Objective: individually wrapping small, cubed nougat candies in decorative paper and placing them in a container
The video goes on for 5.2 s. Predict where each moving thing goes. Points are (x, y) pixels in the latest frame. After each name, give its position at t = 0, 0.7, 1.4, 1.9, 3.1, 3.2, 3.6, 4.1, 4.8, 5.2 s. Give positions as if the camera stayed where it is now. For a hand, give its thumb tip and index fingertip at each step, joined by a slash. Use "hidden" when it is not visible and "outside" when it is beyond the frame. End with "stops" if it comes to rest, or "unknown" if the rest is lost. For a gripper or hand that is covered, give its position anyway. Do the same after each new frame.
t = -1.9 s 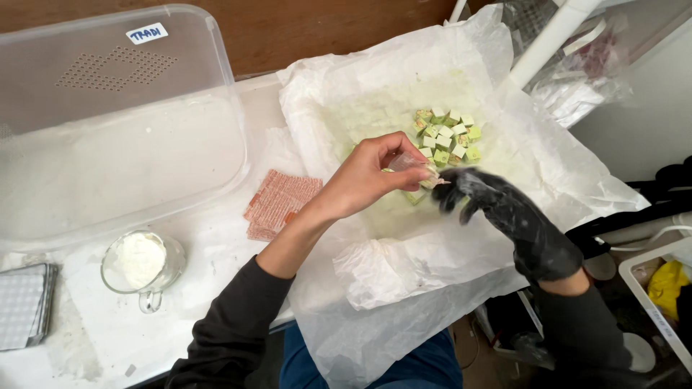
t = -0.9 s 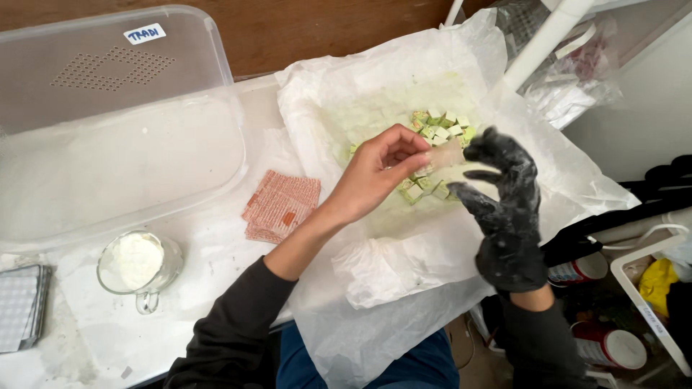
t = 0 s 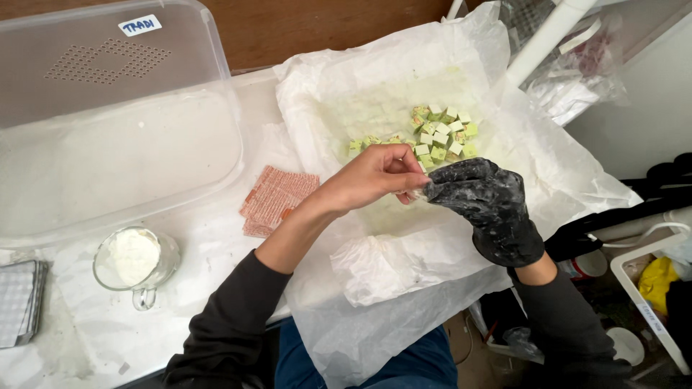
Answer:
green nougat cube in printed wrapper: (419, 190) (428, 170) (425, 169) (425, 165) (425, 172) (425, 174) stops
left hand: (428, 184)/(425, 179) (432, 185)/(431, 159) (428, 183)/(427, 157) (425, 178)/(427, 156) (426, 184)/(426, 163) (427, 186)/(428, 166) (427, 187)/(428, 172) (429, 188)/(430, 173) (432, 188)/(432, 173) (432, 185)/(432, 167)
right hand: (446, 194)/(446, 172) (448, 192)/(454, 164) (444, 184)/(449, 164) (445, 173)/(447, 159) (441, 192)/(450, 170) (442, 190)/(450, 171) (446, 189)/(464, 171) (443, 185)/(456, 167) (448, 181)/(456, 167) (439, 181)/(451, 159)

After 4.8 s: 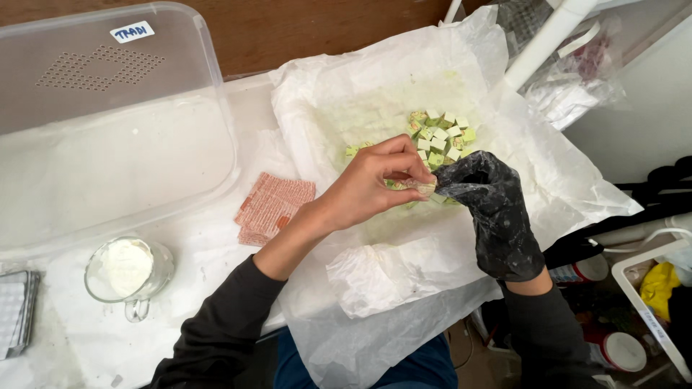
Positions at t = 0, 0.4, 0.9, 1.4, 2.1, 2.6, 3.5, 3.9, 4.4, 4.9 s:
left hand: (426, 198)/(426, 184) (426, 196)/(425, 176) (424, 190)/(422, 172) (419, 209)/(420, 189) (419, 212)/(427, 199) (419, 212)/(431, 202) (421, 188)/(435, 177) (426, 195)/(435, 171) (427, 190)/(435, 180) (427, 185)/(434, 178)
right hand: (443, 190)/(452, 175) (434, 190)/(446, 167) (440, 200)/(444, 187) (464, 200)/(452, 197) (444, 197)/(433, 194) (450, 189)/(441, 186) (448, 182)/(445, 182) (440, 187)/(443, 188) (445, 183)/(446, 186) (450, 181)/(452, 185)

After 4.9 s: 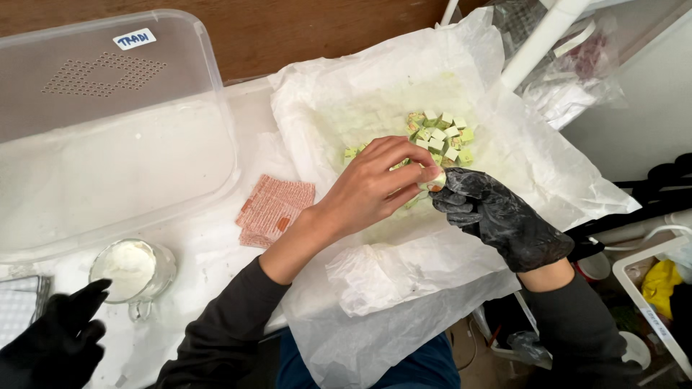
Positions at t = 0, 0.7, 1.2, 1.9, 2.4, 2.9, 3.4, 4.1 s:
green nougat cube in printed wrapper: (436, 182) (427, 182) (426, 169) (430, 175) (430, 169) (434, 180) (431, 180) (437, 169)
left hand: (425, 186)/(431, 178) (422, 188)/(429, 177) (429, 192)/(428, 150) (418, 183)/(419, 179) (419, 179)/(419, 175) (422, 186)/(437, 165) (426, 195)/(431, 173) (413, 186)/(416, 172)
right hand: (448, 182)/(450, 186) (448, 177)/(447, 179) (447, 162)/(449, 167) (450, 171)/(448, 181) (457, 154)/(442, 170) (433, 192)/(446, 158) (433, 188)/(447, 161) (434, 179)/(437, 158)

